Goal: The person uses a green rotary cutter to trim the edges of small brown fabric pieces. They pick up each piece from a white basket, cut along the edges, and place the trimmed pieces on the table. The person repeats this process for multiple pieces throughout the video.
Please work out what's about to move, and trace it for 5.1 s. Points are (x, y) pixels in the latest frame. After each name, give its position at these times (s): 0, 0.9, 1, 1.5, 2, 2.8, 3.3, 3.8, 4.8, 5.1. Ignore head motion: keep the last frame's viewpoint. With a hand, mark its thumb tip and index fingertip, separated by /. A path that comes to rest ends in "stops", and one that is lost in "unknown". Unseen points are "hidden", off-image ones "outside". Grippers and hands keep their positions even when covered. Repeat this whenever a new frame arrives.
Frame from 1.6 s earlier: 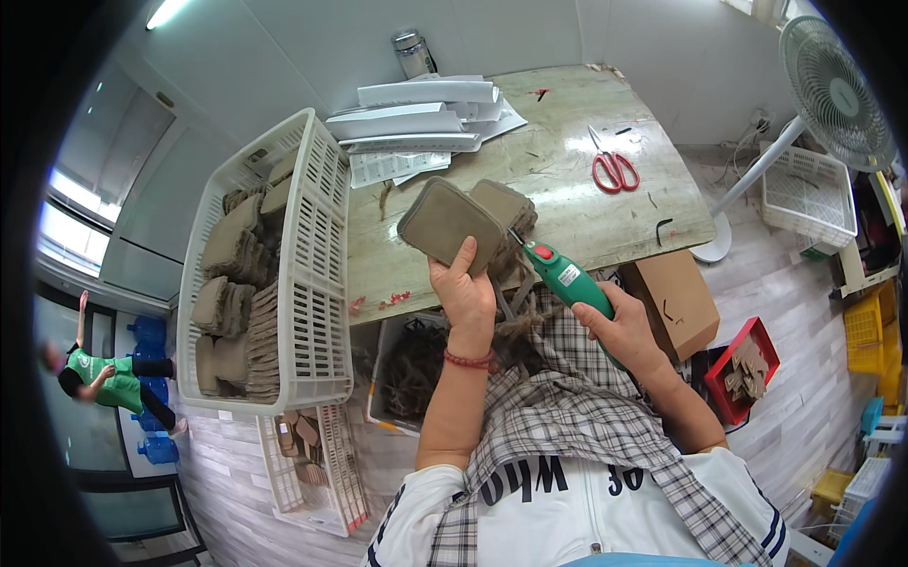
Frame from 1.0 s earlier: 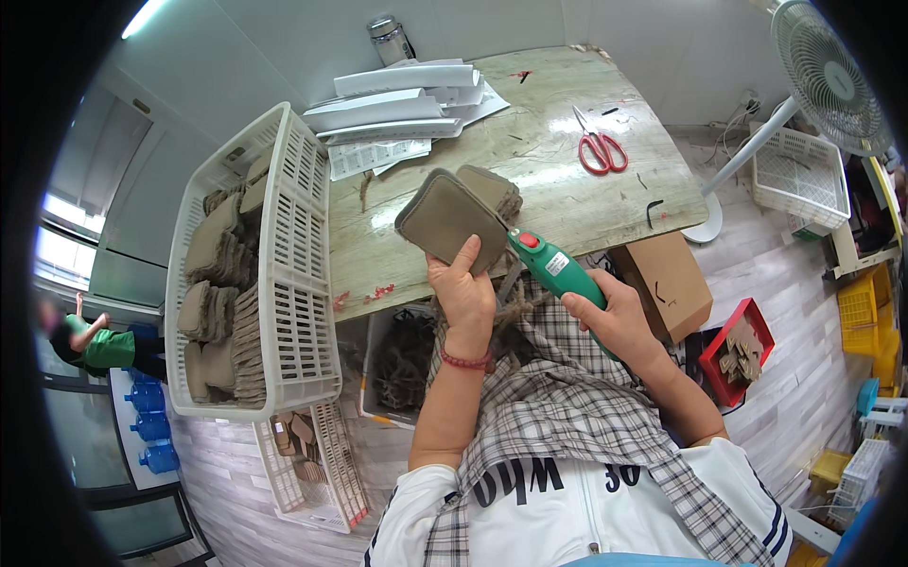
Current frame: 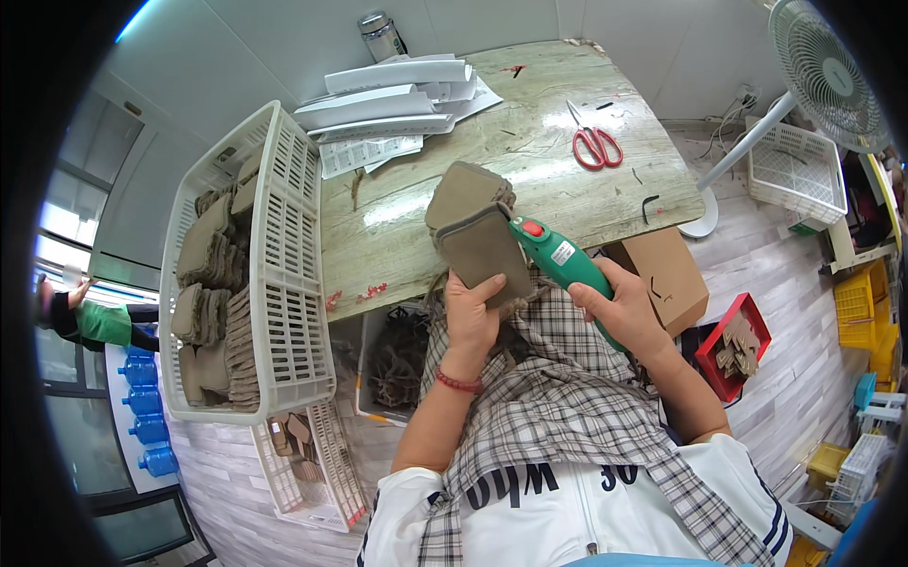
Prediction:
green electric cutter: (565, 262) (563, 298) (558, 297) (562, 306) (556, 322) (546, 343) (530, 332) (550, 296) (556, 269) (548, 267)
brown fabric piece: (482, 255) (482, 301) (485, 306) (467, 327) (452, 336) (472, 361) (479, 359) (370, 271) (374, 259) (374, 259)
brown fabric piece: (467, 191) (467, 191) (467, 191) (467, 191) (467, 191) (467, 191) (467, 191) (467, 191) (411, 205) (413, 210)
left hand: (504, 275)/(486, 244) (474, 327)/(481, 282) (479, 331)/(486, 288) (459, 334)/(461, 312) (452, 329)/(447, 317) (466, 352)/(466, 337) (472, 347)/(477, 335) (355, 260)/(352, 249) (435, 217)/(408, 204) (441, 219)/(414, 206)
right hand: (571, 290)/(574, 275) (578, 329)/(583, 296) (571, 326)/(578, 296) (578, 332)/(578, 312) (577, 346)/(575, 319) (567, 365)/(564, 336) (554, 356)/(552, 326) (566, 321)/(565, 306) (561, 302)/(569, 283) (555, 298)/(561, 282)

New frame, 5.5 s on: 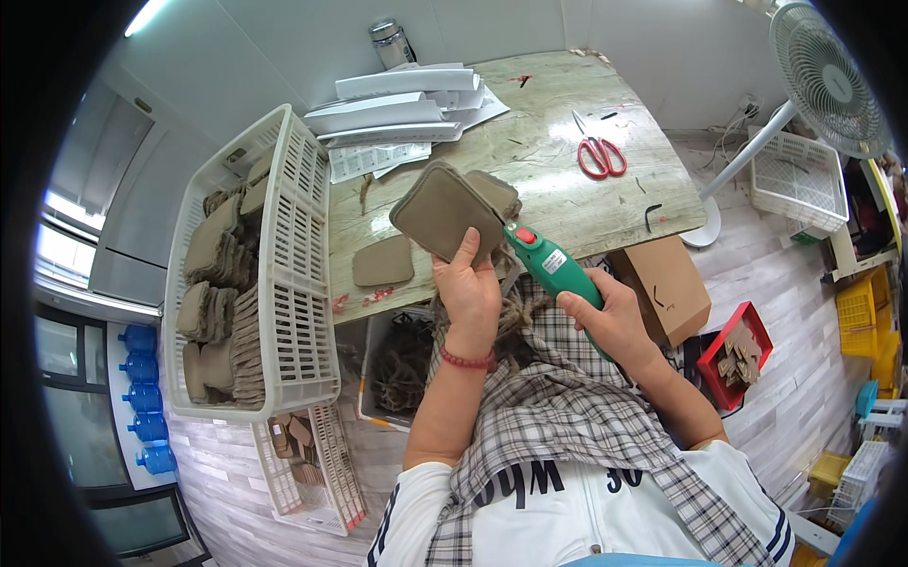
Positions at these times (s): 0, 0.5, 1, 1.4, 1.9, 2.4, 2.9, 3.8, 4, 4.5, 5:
green electric cutter: (556, 268) (562, 263) (575, 263) (584, 292) (568, 297) (567, 307) (555, 320) (531, 325) (530, 316) (541, 328) (524, 322)
brown fabric piece: (447, 214) (471, 230) (481, 254) (480, 287) (492, 302) (477, 325) (442, 317) (474, 344) (469, 338) (456, 332) (471, 341)
left hand: (473, 231)/(445, 215) (493, 251)/(473, 231) (497, 279)/(482, 254) (474, 308)/(472, 272) (487, 328)/(489, 289) (463, 341)/(473, 307) (427, 306)/(428, 294) (470, 332)/(474, 322) (461, 329)/(465, 316) (448, 318)/(449, 309) (462, 328)/(465, 318)
right hand: (561, 299)/(568, 285) (565, 291)/(571, 275) (583, 292)/(585, 279) (598, 324)/(602, 291) (582, 330)/(590, 299) (585, 334)/(585, 316) (574, 346)/(572, 325) (550, 352)/(551, 323) (548, 345)/(549, 319) (561, 355)/(561, 321) (542, 348)/(543, 322)

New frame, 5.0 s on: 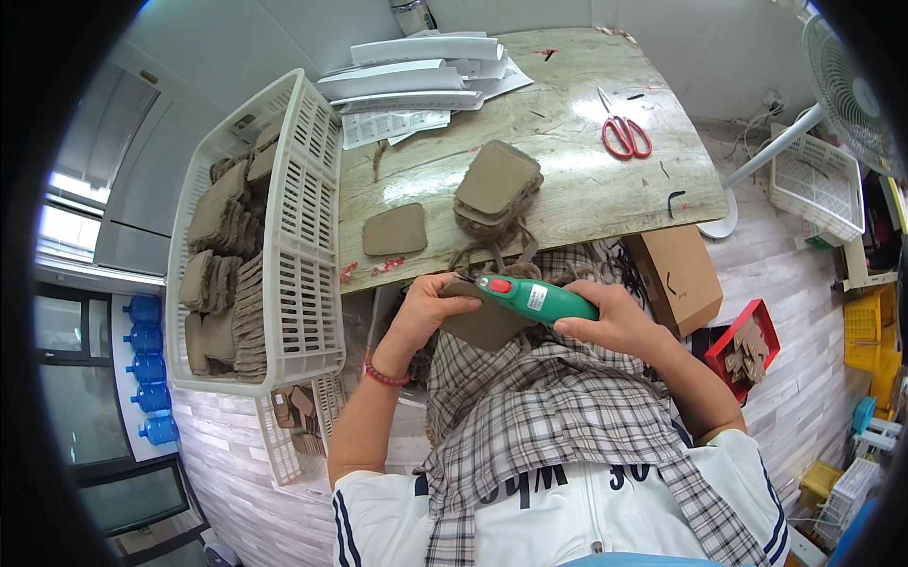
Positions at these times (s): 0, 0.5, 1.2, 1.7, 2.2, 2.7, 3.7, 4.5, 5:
green electric cutter: (541, 301) (580, 281) (592, 277) (570, 259) (573, 254) (582, 241) (597, 282) (583, 294) (572, 306)
brown fabric piece: (485, 318) (391, 231) stops
brown fabric piece: (497, 177) (497, 177) (500, 177) (441, 183) (462, 188) (498, 206) (498, 263) (482, 305) (462, 302)
left hand: (475, 304)/(479, 293) (371, 222)/(352, 212) (493, 203)/(467, 192) (460, 198)/(435, 183) (481, 206)/(458, 187) (513, 227)/(492, 205) (490, 286)/(487, 244) (468, 310)/(472, 286) (452, 287)/(452, 273)
right hand: (558, 329)/(560, 302) (591, 310)/(595, 300) (600, 305)/(605, 296) (576, 291)/(583, 272) (576, 289)/(585, 270) (587, 273)/(594, 256) (607, 316)/(616, 280) (601, 322)/(599, 300) (591, 335)/(590, 307)

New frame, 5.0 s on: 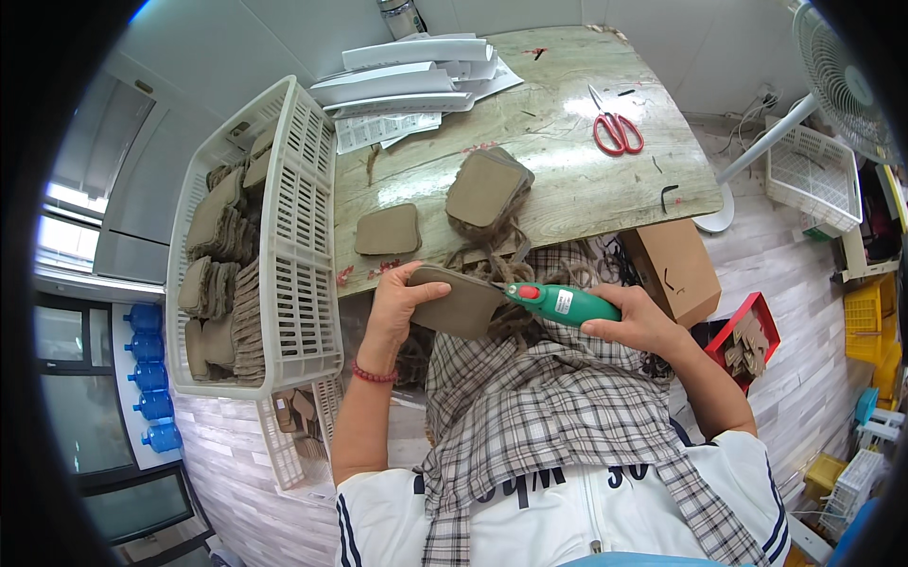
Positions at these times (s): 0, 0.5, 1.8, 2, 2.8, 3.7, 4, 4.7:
green electric cutter: (566, 303) (556, 307) (573, 284) (577, 285) (573, 256) (573, 239) (580, 233) (594, 267)
brown fabric piece: (455, 302) (474, 311) (383, 230) stops
brown fabric piece: (484, 189) (484, 189) (484, 189) (484, 189) (443, 185) (480, 199) (498, 210) (485, 249)
left hand: (446, 288)/(445, 274) (471, 300)/(470, 289) (475, 208)/(447, 183) (485, 213)/(455, 186) (459, 204)/(432, 188) (503, 216)/(477, 195) (520, 233)/(496, 207) (477, 274)/(472, 234)
right hand: (585, 332)/(584, 304) (575, 336)/(574, 305) (581, 314)/(588, 304) (585, 313)/(593, 304) (579, 285)/(585, 274) (576, 268)/(581, 259) (581, 260)/(585, 250) (606, 299)/(611, 272)

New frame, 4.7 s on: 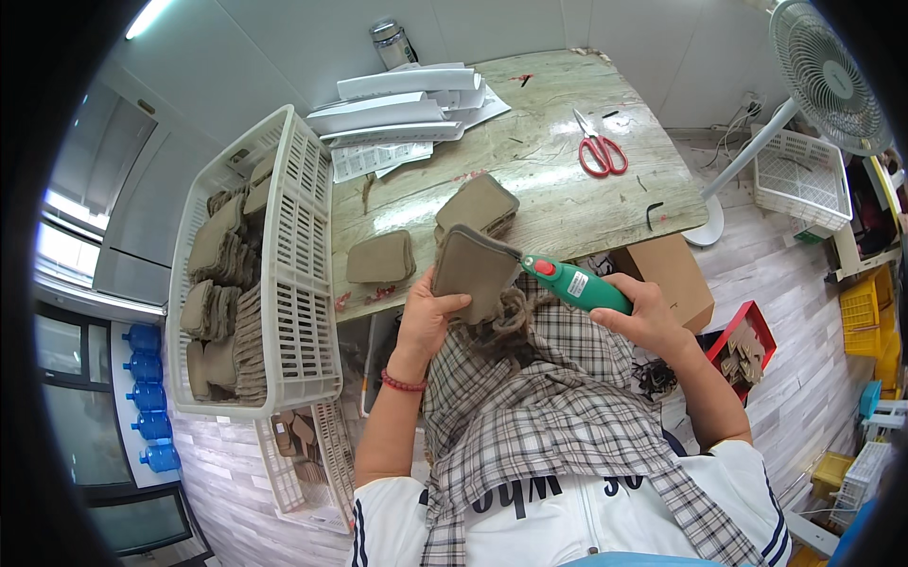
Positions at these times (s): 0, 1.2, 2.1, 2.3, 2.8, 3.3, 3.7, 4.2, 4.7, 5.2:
green electric cutter: (580, 286) (566, 307) (546, 318) (541, 319) (553, 304) (568, 302) (565, 284) (555, 276) (557, 270) (562, 257)
brown fabric piece: (475, 274) (457, 305) (476, 328) (482, 339) (373, 258) stops
brown fabric piece: (480, 204) (480, 204) (480, 204) (480, 204) (480, 204) (483, 209) (447, 204) (439, 218) (460, 225) (488, 240)
left hand: (469, 298)/(463, 260) (445, 298)/(444, 283) (470, 315)/(475, 304) (478, 325)/(483, 314) (356, 252)/(348, 239) (465, 225)/(445, 206) (442, 224)/(427, 219) (458, 234)/(434, 219) (480, 242)/(457, 225) (505, 263)/(484, 242)
right hand: (593, 317)/(597, 290) (581, 333)/(583, 319) (564, 345)/(566, 320) (557, 344)/(558, 318) (566, 331)/(569, 318) (577, 329)/(584, 318) (573, 311)/(579, 302) (558, 304)/(567, 293) (560, 298)/(568, 289) (566, 286)/(572, 280)

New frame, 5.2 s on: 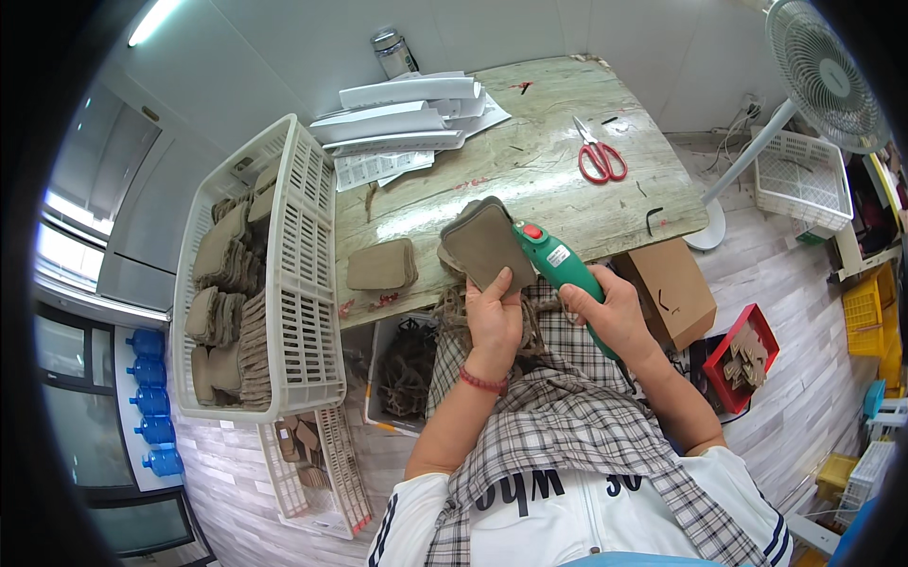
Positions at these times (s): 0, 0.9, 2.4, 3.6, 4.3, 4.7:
green electric cutter: (562, 264) (578, 295) (555, 323) (563, 305) (568, 291) (560, 286)
brown fabric piece: (488, 248) (484, 285) (464, 321) (372, 267) stops
brown fabric piece: (480, 231) (480, 231) (480, 231) (480, 231) (450, 228) (453, 227)
left hand: (506, 270)/(485, 249) (476, 306)/(476, 270) (461, 308)/(462, 298) (426, 247)/(400, 223) (455, 241)/(437, 231) (469, 238)/(441, 221)
right hand: (566, 292)/(572, 286) (589, 325)/(597, 296) (574, 346)/(576, 322) (573, 332)/(577, 324) (575, 318)/(582, 312) (566, 315)/(573, 306)

